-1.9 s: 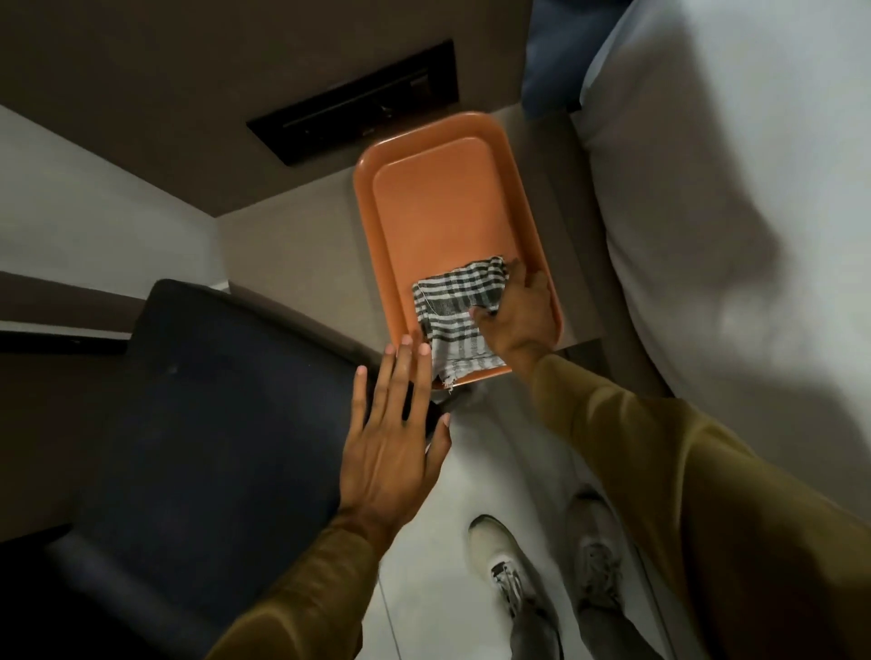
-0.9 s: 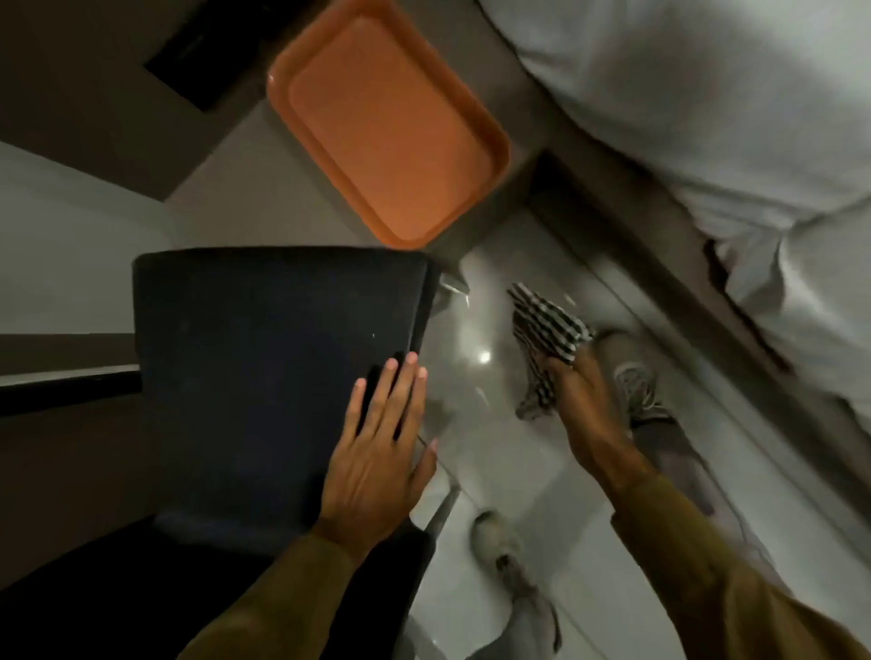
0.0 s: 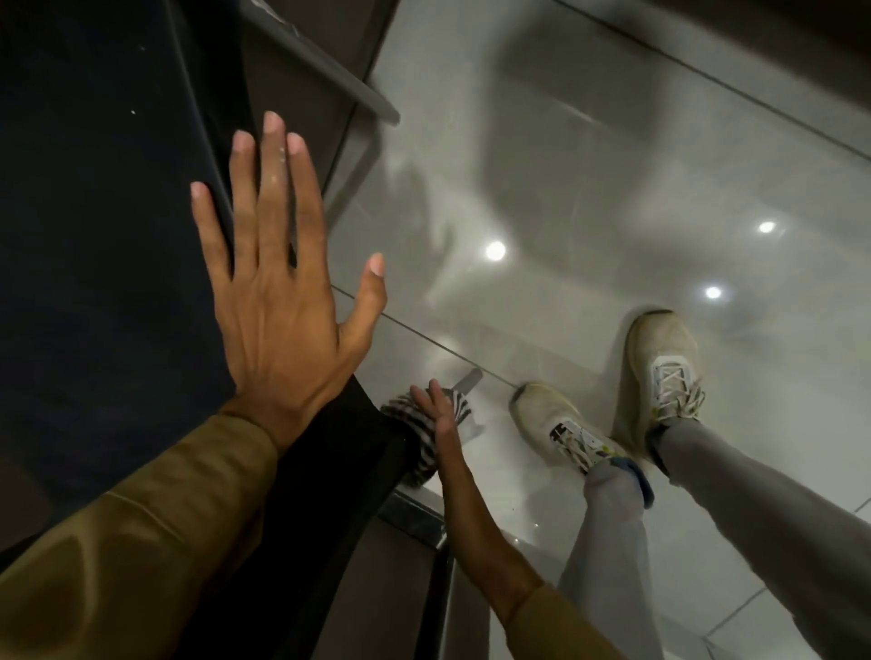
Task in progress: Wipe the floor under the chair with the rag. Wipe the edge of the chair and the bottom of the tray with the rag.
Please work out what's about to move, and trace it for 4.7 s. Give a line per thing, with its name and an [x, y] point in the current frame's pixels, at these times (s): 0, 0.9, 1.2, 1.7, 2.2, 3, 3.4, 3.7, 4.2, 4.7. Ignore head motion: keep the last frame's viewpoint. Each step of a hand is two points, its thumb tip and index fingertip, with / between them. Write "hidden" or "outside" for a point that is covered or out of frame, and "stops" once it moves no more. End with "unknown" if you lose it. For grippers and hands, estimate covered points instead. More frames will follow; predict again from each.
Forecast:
black and white checkered rag: [423, 429] [450, 391] [435, 396] [424, 411] [423, 404] [433, 389] [418, 409] [439, 386] [462, 255] outside
left hand: [368, 245]/[278, 142] [363, 240]/[285, 145] [362, 244]/[290, 151] [364, 241]/[293, 148] [359, 242]/[291, 149] [356, 240]/[287, 151] [357, 239]/[292, 151] [365, 247]/[304, 153] [299, 106]/outside outside
right hand: [432, 418]/[414, 380] [462, 367]/[426, 377] [442, 394]/[436, 373] [440, 411]/[422, 385] [430, 392]/[419, 384] [445, 393]/[445, 365] [426, 397]/[422, 373] [431, 372]/[431, 368] [506, 218]/[440, 245] outside

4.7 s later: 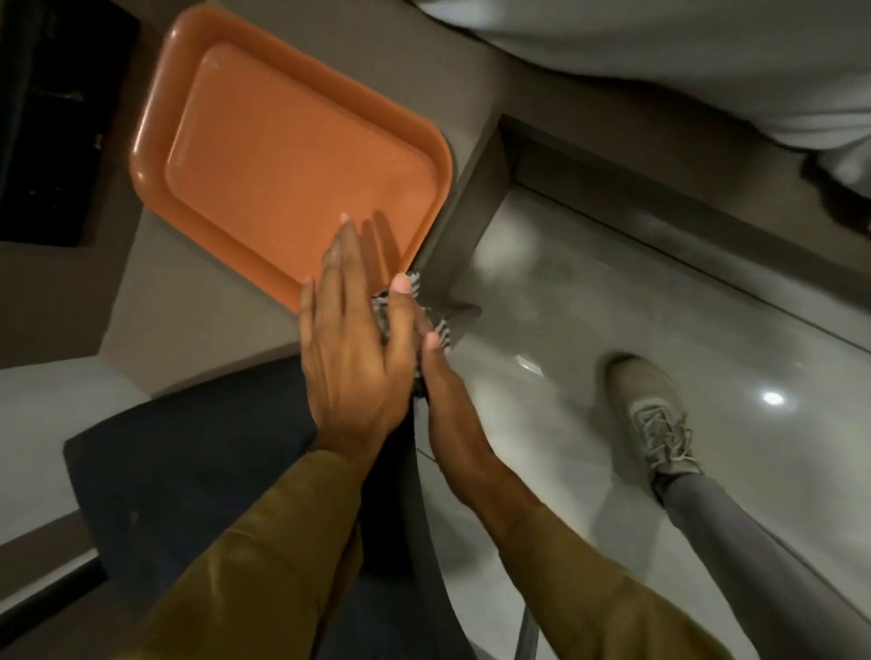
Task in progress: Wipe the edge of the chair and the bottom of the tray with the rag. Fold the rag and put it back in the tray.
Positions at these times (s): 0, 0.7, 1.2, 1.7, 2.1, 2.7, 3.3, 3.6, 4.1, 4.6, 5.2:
black and white checkered rag: [422, 324] [436, 316] [444, 302] [453, 301] [421, 315] [422, 317] [427, 314] [444, 297] [462, 272] [264, 172] [321, 208]
left hand: [395, 279]/[344, 220] [401, 273]/[355, 228] [404, 276]/[363, 231] [405, 280]/[360, 241] [406, 273]/[360, 241] [407, 269]/[353, 233] [404, 275]/[359, 239] [407, 277]/[363, 237] [400, 275]/[360, 235] [118, 168]/[266, 193] [259, 226]/[279, 239]
right hand: [429, 331]/[403, 314] [439, 318]/[433, 297] [453, 298]/[437, 292] [465, 292]/[456, 296] [421, 326]/[413, 292] [414, 323]/[422, 301] [417, 319]/[435, 308] [434, 293]/[437, 287] [467, 211]/[460, 244] [236, 111]/[250, 140] [313, 119]/[324, 134]

